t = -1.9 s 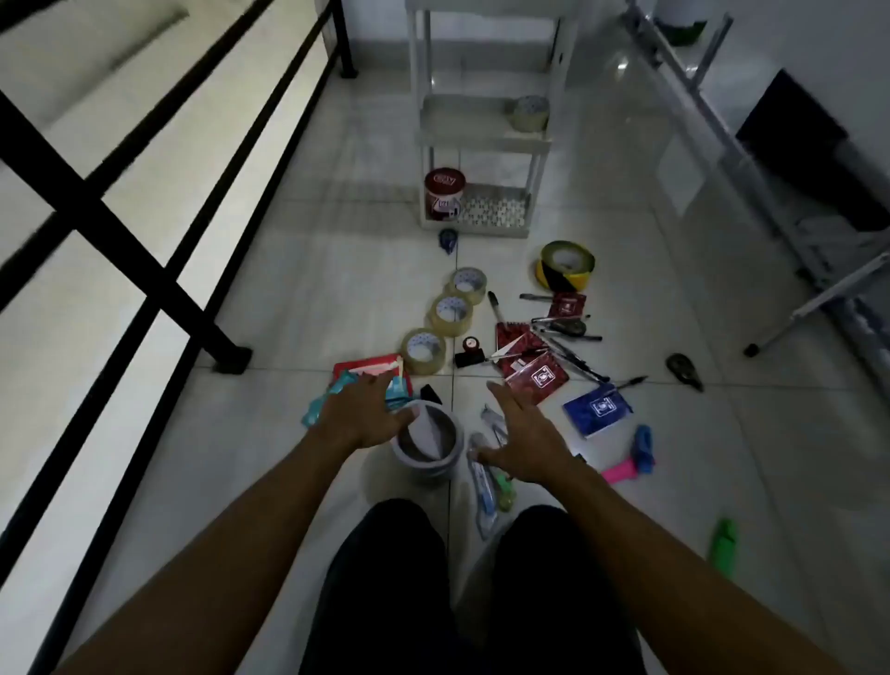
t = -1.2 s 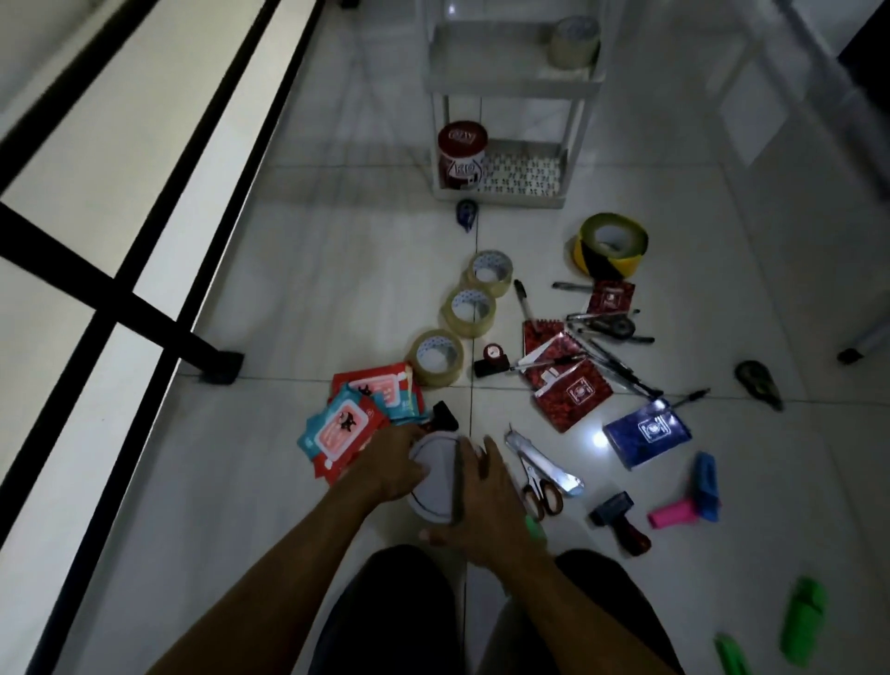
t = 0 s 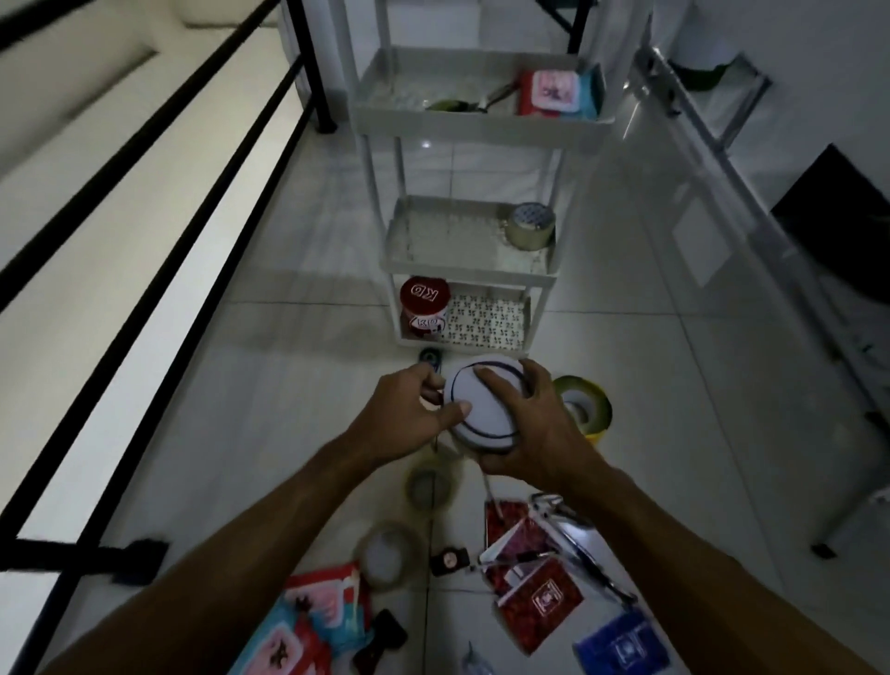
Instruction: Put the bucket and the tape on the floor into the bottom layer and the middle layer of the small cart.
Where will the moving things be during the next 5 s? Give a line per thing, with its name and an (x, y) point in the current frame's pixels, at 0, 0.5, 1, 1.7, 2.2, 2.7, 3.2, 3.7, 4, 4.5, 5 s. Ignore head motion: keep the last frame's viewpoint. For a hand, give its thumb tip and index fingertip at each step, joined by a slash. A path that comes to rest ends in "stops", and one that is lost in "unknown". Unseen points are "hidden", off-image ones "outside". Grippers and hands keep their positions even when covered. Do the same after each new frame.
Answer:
small grey lidded bucket: (487, 404) (462, 338) (463, 308) (465, 313) (472, 310) stops
yellow and black striped tape roll: (583, 408) (583, 408) (583, 408) (583, 408) (583, 408) (573, 409) (568, 405) (518, 384) (516, 386) (513, 317) (503, 313)
left hand: (467, 404)/(444, 394) (419, 376)/(405, 349) (418, 345)/(408, 307) (426, 347)/(422, 308) (444, 375)/(440, 335) (505, 408)/(507, 369) (501, 403)/(502, 364) (450, 350)/(434, 314) (419, 286)/(374, 254) (417, 272)/(384, 245) (419, 272)/(386, 243)
right hand: (475, 466)/(488, 373) (454, 378)/(457, 315) (455, 323)/(466, 271) (476, 325)/(463, 300) (479, 376)/(492, 330) (548, 429)/(563, 396) (551, 420)/(553, 392) (505, 399)/(528, 353) (506, 390)/(523, 358) (503, 321)/(523, 295) (502, 289)/(519, 270)

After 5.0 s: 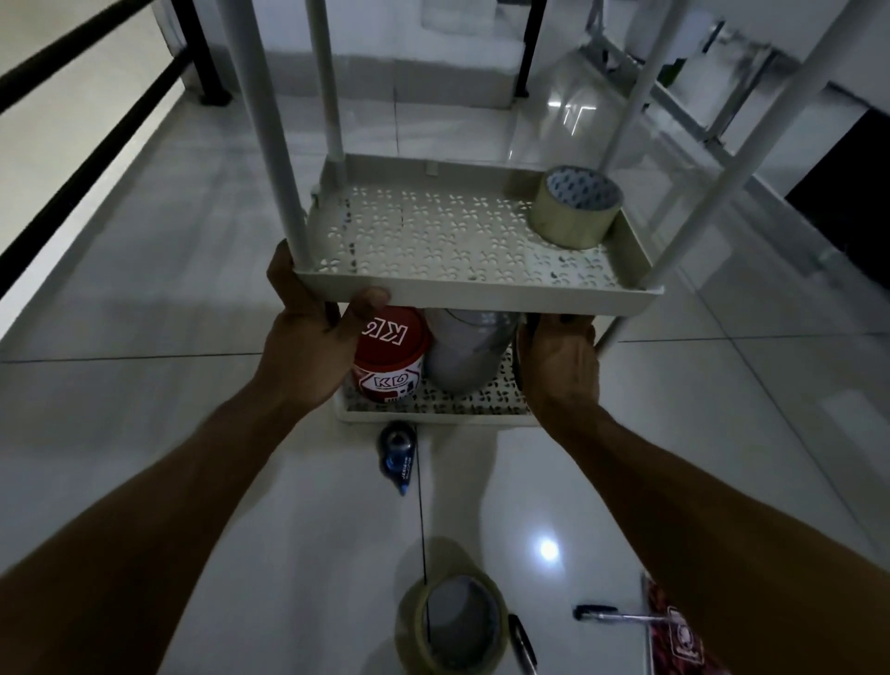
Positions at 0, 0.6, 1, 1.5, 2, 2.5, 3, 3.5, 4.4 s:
clear packing tape roll: (460, 623) (460, 623) (460, 623) (460, 623) (460, 623) (486, 590) (548, 291) (506, 172) (490, 192)
clear packing tape roll: outside outside outside outside outside outside (470, 424) (414, 206) (369, 197)
left hand: (386, 293)/(309, 232) (382, 295)/(307, 234) (389, 302)/(306, 240) (392, 341)/(286, 279) outside/(387, 628) outside (373, 264)/(274, 192) (285, 82)/(272, 59) (294, 73)/(279, 62)
right hand: (531, 317)/(556, 282) (510, 401)/(528, 316) (525, 424)/(531, 345) (536, 516)/(545, 435) outside/(467, 630) (455, 674)/(465, 638) (518, 376)/(520, 329) (455, 180)/(483, 192) (393, 221)/(403, 182)

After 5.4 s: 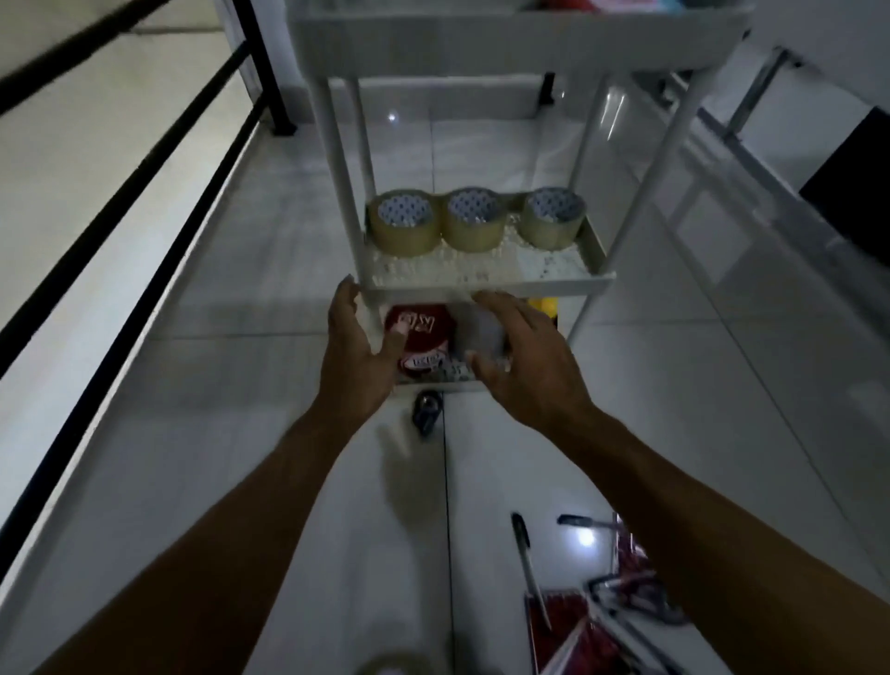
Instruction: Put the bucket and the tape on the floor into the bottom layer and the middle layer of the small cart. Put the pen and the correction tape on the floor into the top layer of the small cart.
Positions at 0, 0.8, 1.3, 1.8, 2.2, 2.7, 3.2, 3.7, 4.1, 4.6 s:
clear packing tape roll: (395, 665) outside (408, 433) (437, 211) (439, 240) (441, 251) (451, 232) (441, 249) (452, 252) (452, 252)
left hand: (399, 327)/(355, 281) (377, 656)/(388, 626) (382, 417)/(392, 392) (350, 190)/(352, 188) (350, 195)/(352, 192) (350, 202)/(354, 192) (348, 203)/(352, 190) (349, 201)/(355, 204) (388, 268)/(352, 250) (521, 548)/(495, 508)
right hand: (471, 358)/(482, 296) outside/(425, 607) (415, 493)/(423, 462) (434, 243)/(449, 222) (433, 236)/(463, 198) (446, 212)/(473, 204) (459, 261)/(438, 237) (438, 283)/(437, 243) (491, 345)/(508, 284) (634, 563)/(634, 506)

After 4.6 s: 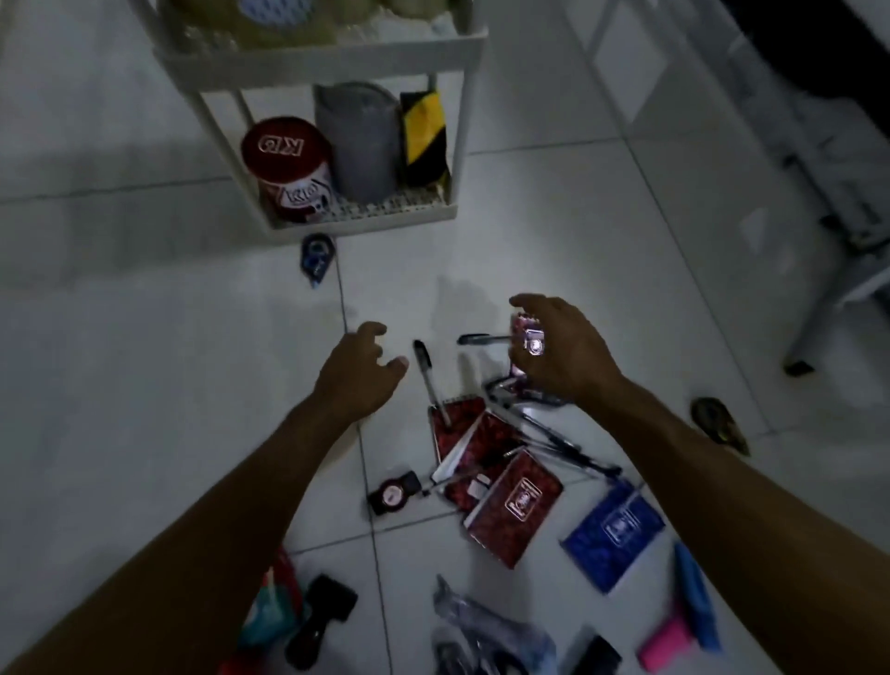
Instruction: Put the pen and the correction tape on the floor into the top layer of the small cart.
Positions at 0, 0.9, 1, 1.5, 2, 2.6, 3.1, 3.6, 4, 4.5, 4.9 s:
bunch of black and clear pens: (452, 418) (492, 444) (500, 452) (511, 457) (532, 369) (535, 354) (512, 309) (488, 113) hidden hidden hidden
bunch of black and clear pens: (549, 438) (549, 438) (549, 438) (549, 438) (549, 438) (559, 409) (549, 375) (605, 172) hidden hidden hidden
grey and red correction tape dispenser: (546, 387) (546, 387) (551, 389) (574, 379) (604, 392) (615, 390) (615, 390) (615, 390) hidden hidden hidden
left hand: (408, 356)/(384, 329) (467, 455)/(474, 443) (483, 472)/(480, 448) (486, 467)/(487, 447) (528, 382)/(518, 352) (517, 385)/(510, 347) (491, 345)/(494, 337) (469, 188)/(472, 187) outside unknown
right hand: (512, 350)/(514, 301) (537, 441)/(546, 408) (539, 426)/(554, 395) (581, 398)/(596, 364) (592, 408)/(614, 368) (550, 419)/(549, 405) (551, 406)/(553, 402) (561, 239)/(577, 268) outside unknown

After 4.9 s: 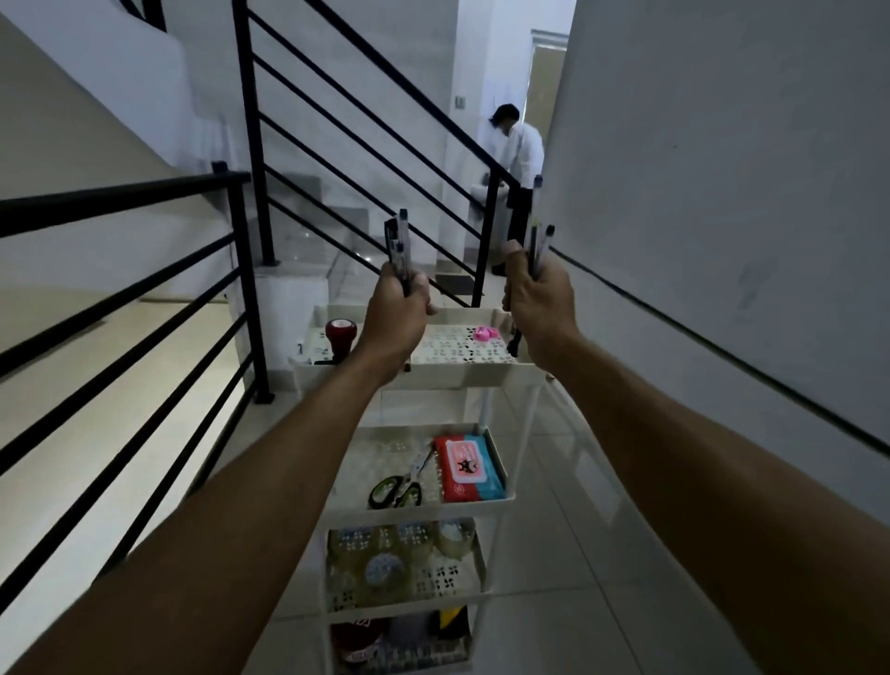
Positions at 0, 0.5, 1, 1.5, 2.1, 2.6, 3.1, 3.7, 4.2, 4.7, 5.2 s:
bunch of black and clear pens: (399, 248) (433, 298) (426, 298) (425, 298) (430, 318) (444, 353) (466, 346) (477, 344) stops
bunch of black and clear pens: (534, 248) (477, 283) (484, 310) (455, 331) (487, 345) stops
left hand: (420, 272)/(424, 277) (436, 322)/(426, 318) (432, 314)/(422, 318) (429, 315)/(415, 319) (434, 341)/(422, 337) (446, 324)/(432, 331) (457, 341)/(455, 344) (466, 340)/(471, 342) (470, 339)/(459, 321) (508, 449)/(486, 389) outside
right hand: (513, 243)/(500, 268) (472, 302)/(468, 310) (483, 337)/(496, 339) (466, 346)/(481, 346) (501, 329)/(506, 319) (506, 352)/(509, 321) (502, 352)/(508, 323) (496, 345)/(502, 324) (479, 341)/(494, 312) (502, 451)/(553, 375) outside

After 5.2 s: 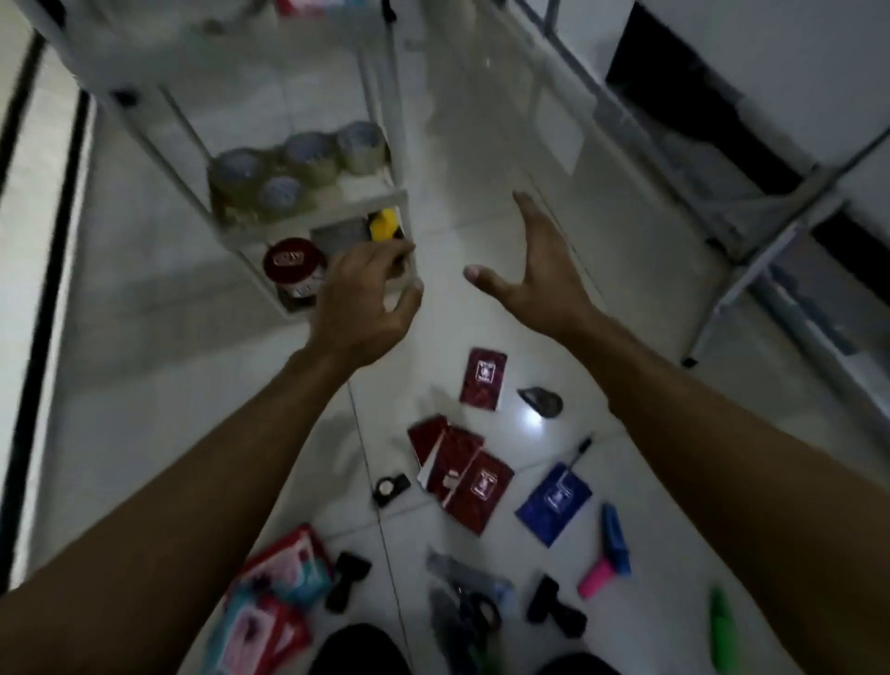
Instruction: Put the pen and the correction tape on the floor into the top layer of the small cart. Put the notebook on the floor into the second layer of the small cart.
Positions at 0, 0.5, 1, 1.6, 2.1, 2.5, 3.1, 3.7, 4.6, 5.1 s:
grey and red correction tape dispenser: (541, 401) (541, 401) (541, 401) (546, 408) (439, 404) (372, 435) outside outside hidden hidden
black and yellow correction tape dispenser: hidden (630, 414) (630, 414) (619, 417) (527, 415) (481, 444) outside outside outside hidden
left hand: (418, 284)/(407, 249) (495, 481)/(493, 456) (540, 448)/(542, 424) (541, 418)/(549, 387) (452, 420)/(444, 391) (384, 452)/(377, 432) outside outside outside outside
right hand: (467, 265)/(522, 192) (575, 479)/(586, 433) (617, 470)/(622, 433) (620, 432)/(616, 401) (523, 429)/(517, 396) (479, 460)/(468, 425) outside outside outside outside

